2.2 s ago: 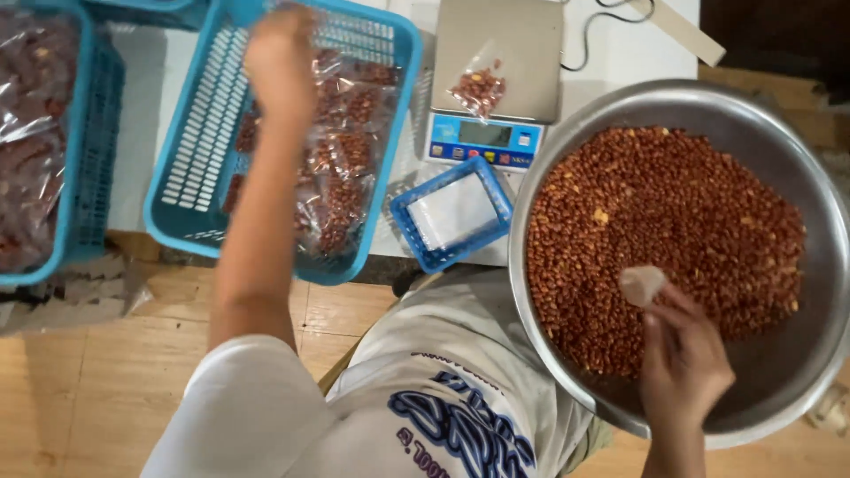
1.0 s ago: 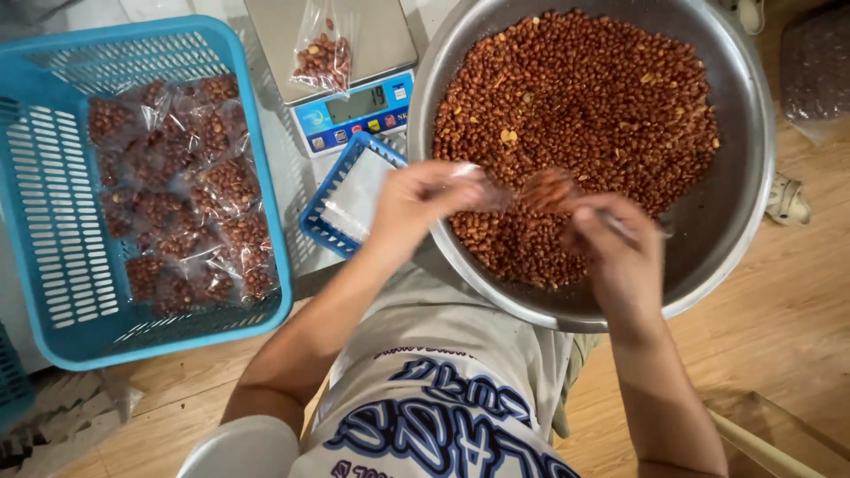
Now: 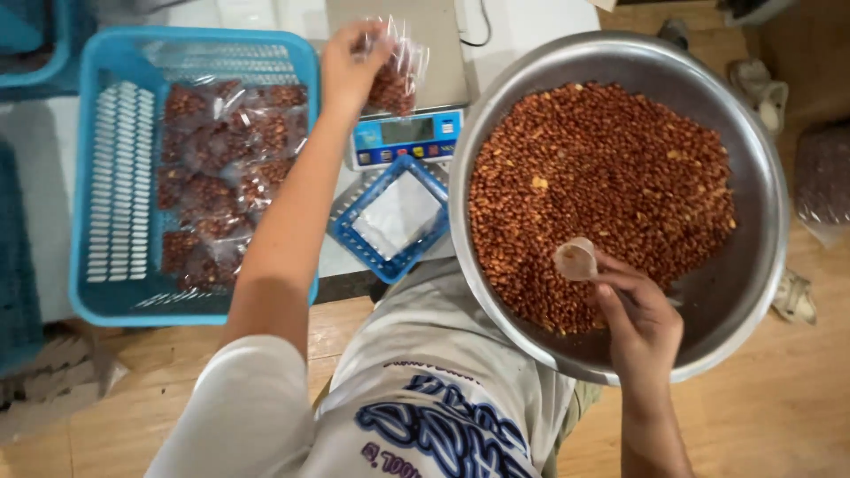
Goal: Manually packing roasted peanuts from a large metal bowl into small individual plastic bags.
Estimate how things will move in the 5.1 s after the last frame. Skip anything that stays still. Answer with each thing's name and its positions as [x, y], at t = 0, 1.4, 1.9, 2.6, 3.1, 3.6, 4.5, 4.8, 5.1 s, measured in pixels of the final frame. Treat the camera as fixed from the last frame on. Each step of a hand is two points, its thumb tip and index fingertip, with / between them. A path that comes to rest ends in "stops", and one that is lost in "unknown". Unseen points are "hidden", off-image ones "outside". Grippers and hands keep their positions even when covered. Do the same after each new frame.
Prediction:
small clear plastic scoop: [576, 260] [553, 263] [631, 240] [590, 258] [590, 259] [581, 222] [636, 226] [636, 231] [595, 249]
small clear peanut bag: [394, 74] [425, 91] [425, 91] hidden hidden hidden hidden hidden hidden
small clear peanut bag: hidden [443, 166] [587, 258] [412, 101] [407, 79] [407, 79] [407, 79] [407, 79] [431, 108]
small clear peanut bag: hidden hidden hidden hidden hidden hidden [576, 243] [569, 259] [428, 93]
left hand: [386, 48]/[376, 29] [417, 155]/[434, 157] [575, 264]/[581, 240] [404, 76]/[407, 68] [245, 60]/[238, 57] [415, 212]/[427, 201] [567, 255]/[573, 224] [571, 252]/[576, 227] [418, 75]/[424, 77]
right hand: [601, 292]/[598, 283] [584, 280]/[572, 275] [643, 274]/[641, 270] [613, 287]/[605, 278] [611, 287]/[606, 277] [594, 235]/[594, 231] [650, 263]/[650, 256] [662, 264]/[654, 256] [605, 283]/[608, 275]

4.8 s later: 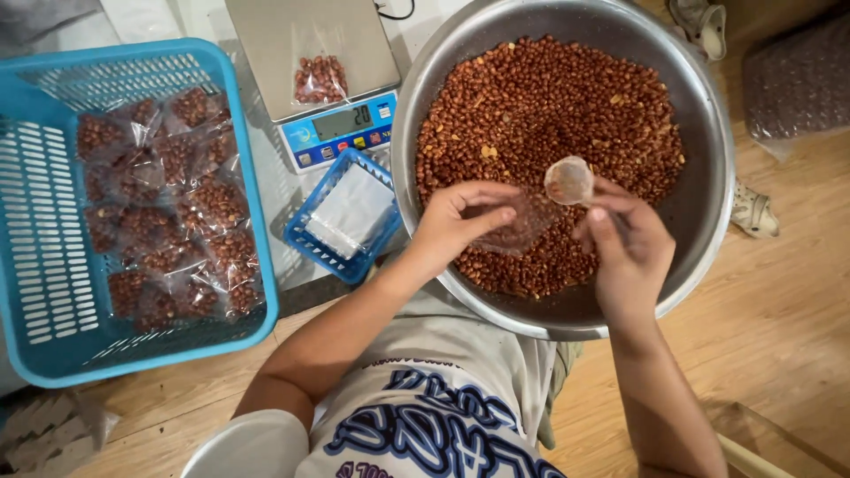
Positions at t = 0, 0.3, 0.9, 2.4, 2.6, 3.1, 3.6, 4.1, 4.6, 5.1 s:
small clear plastic scoop: [570, 182] [538, 208] [496, 182] [478, 198] [465, 201] [535, 163] [482, 243] [561, 191] [560, 219] [526, 221]
small clear peanut bag: [319, 74] [349, 99] [407, 146] [343, 182] hidden hidden hidden hidden hidden hidden
small clear peanut bag: [515, 223] [346, 85] [322, 63] [322, 63] [322, 63] [322, 63] [322, 63] [322, 63] [322, 63] [225, 71]
small clear peanut bag: hidden hidden hidden hidden hidden hidden [382, 189] [518, 215] [382, 111] [339, 64]
left hand: [513, 215]/[514, 190] [329, 68]/[336, 69] [381, 116]/[387, 124] [353, 168]/[359, 173] [193, 90]/[197, 74] [369, 221]/[372, 206] [374, 174]/[375, 165] [503, 223]/[515, 190] [364, 89]/[369, 83] [206, 68]/[192, 57]
right hand: [599, 209]/[592, 202] [553, 239]/[554, 230] [519, 202]/[515, 197] [507, 210]/[501, 205] [497, 213]/[489, 207] [535, 174]/[544, 173] [510, 245]/[504, 247] [579, 225]/[582, 217] [587, 245]/[579, 233] [555, 240]/[549, 231]

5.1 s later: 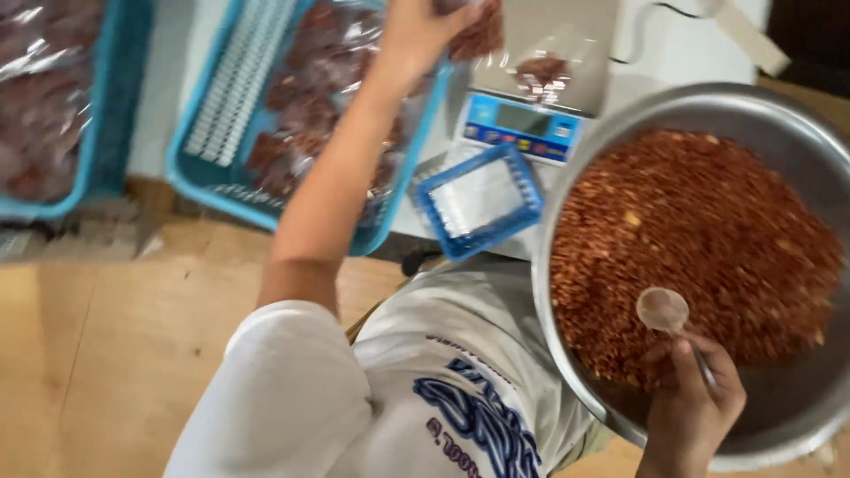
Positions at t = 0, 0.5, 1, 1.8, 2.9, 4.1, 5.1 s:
small clear plastic scoop: [663, 311] [664, 301] [597, 317] [720, 304] [693, 247] [639, 243] [614, 282]
small clear peanut bag: [542, 73] [542, 73] [542, 73] [542, 73] [593, 236] [311, 168] hidden
small clear peanut bag: hidden hidden [527, 188] [653, 315] [605, 67] stops
left hand: [464, 19]/[458, 4] [419, 197]/[419, 184] [531, 219]/[535, 215] [676, 309]/[685, 288] [614, 191]/[625, 193] [341, 190]/[342, 172] [552, 181]/[550, 184]
right hand: [684, 345]/[682, 333] [686, 339]/[691, 327] [619, 340]/[615, 334] [738, 344]/[732, 335] [716, 276]/[705, 272] [667, 266]/[661, 260] [644, 302]/[634, 299]

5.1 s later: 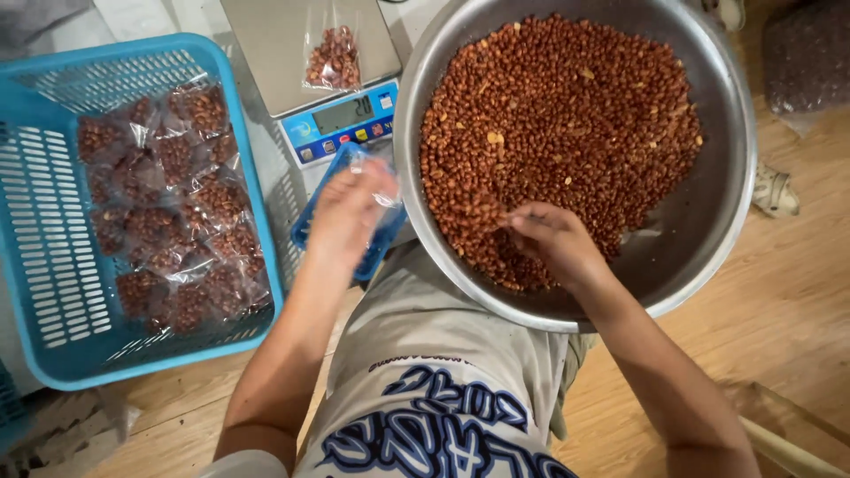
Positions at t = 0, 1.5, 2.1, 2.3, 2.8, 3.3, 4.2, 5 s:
small clear plastic scoop: [486, 216] [516, 199] [485, 183] [487, 181] [498, 165] [472, 183] [470, 186] [489, 194]
small clear peanut bag: [332, 56] [270, 49] [475, 268] [486, 257] [341, 81] [302, 71] stops
small clear peanut bag: [377, 183] [334, 101] [334, 101] [334, 101] hidden hidden [331, 291] hidden
left hand: [375, 168]/[376, 172] [248, 42]/[213, 2] [479, 241]/[495, 219] [493, 216]/[510, 214] [324, 60]/[336, 66] unknown
right hand: [517, 219]/[510, 220] [534, 225]/[534, 211] [508, 200]/[505, 193] [513, 194]/[508, 188] [527, 182]/[520, 178] [491, 196]/[487, 189] [497, 210]/[492, 207] [501, 210]/[500, 206]

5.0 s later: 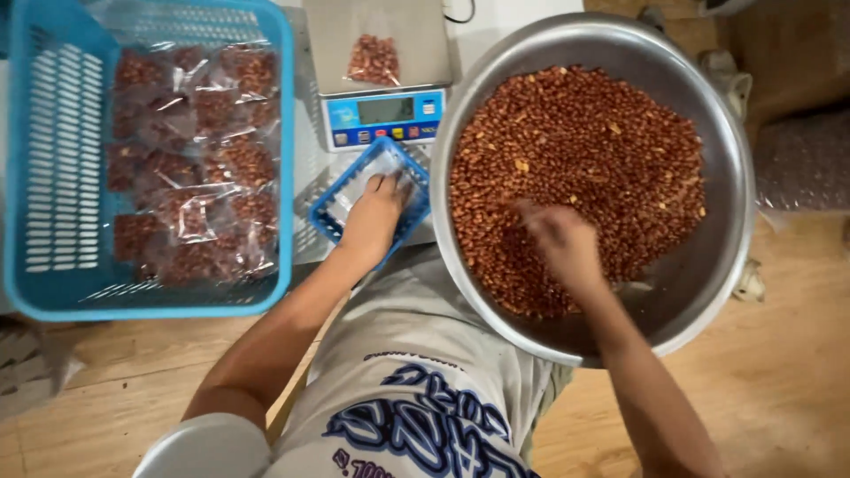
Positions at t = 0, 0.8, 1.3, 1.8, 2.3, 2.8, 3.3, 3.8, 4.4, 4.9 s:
small clear plastic scoop: [525, 211] [596, 207] [532, 257] [538, 251] [574, 199] [529, 180] [542, 198] [583, 199] [569, 239] [607, 226]
small clear peanut bag: hidden [540, 226] [459, 133] [381, 51] [381, 51] [381, 51] [381, 51] [381, 51] [386, 39] [391, 26]
small clear peanut bag: hidden hidden hidden hidden hidden hidden [516, 200] [551, 235] [421, 66] [394, 62]
left hand: [400, 206]/[410, 192] [533, 235]/[537, 208] [461, 107]/[464, 112] unknown
right hand: [534, 228]/[533, 225] [618, 238]/[613, 230] [552, 269]/[551, 266] [557, 276]/[557, 265] [590, 216]/[596, 216] [543, 195]/[542, 194] [571, 219]/[559, 214] [599, 230]/[595, 220] [587, 269]/[585, 254] [626, 259]/[625, 249]

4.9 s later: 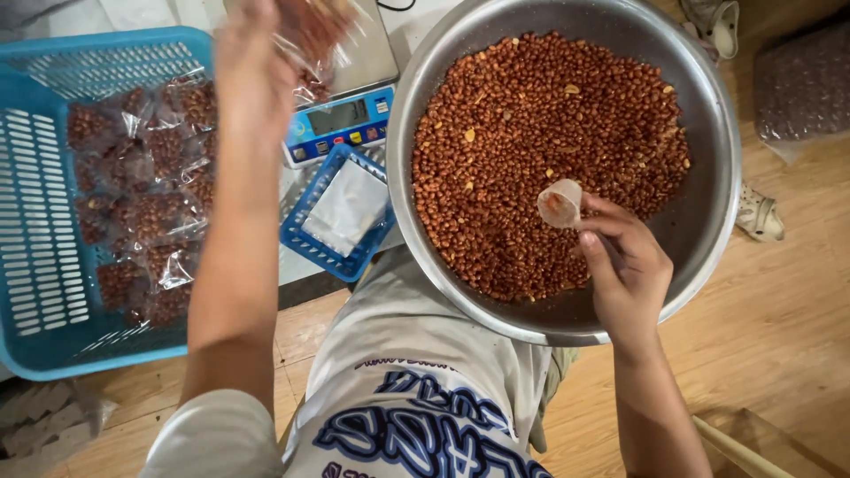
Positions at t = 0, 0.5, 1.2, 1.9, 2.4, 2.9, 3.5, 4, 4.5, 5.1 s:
small clear plastic scoop: [560, 204] [506, 205] [590, 91] [468, 207] [527, 185] [510, 214] [540, 209] [507, 208] [556, 209] [486, 245]
small clear peanut bag: [319, 29] [453, 251] hidden hidden hidden hidden hidden hidden hidden hidden
small clear peanut bag: [309, 85] [309, 85] [309, 85] [309, 85] [309, 85] [346, 106] [386, 130] [260, 280] hidden hidden
small clear peanut bag: hidden hidden hidden [369, 171] [494, 209] [331, 62] [318, 65] stops
left hand: [266, 14]/outside [461, 236]/[474, 219] [230, 227]/[229, 212] [361, 153]/[368, 148] [502, 217]/[499, 185] [310, 42]/[321, 45] [374, 110]/[396, 109] [314, 241]/[335, 238] [190, 207]/[185, 191] [363, 176]/[364, 173]
right hand: [583, 235]/[581, 225] [533, 234]/[528, 228] [579, 100]/[588, 99] [497, 210]/[490, 213] [551, 213]/[546, 206] [534, 236]/[529, 226] [562, 245]/[564, 233] [531, 235]/[526, 231] [569, 234]/[569, 228] [516, 252]/[510, 251]

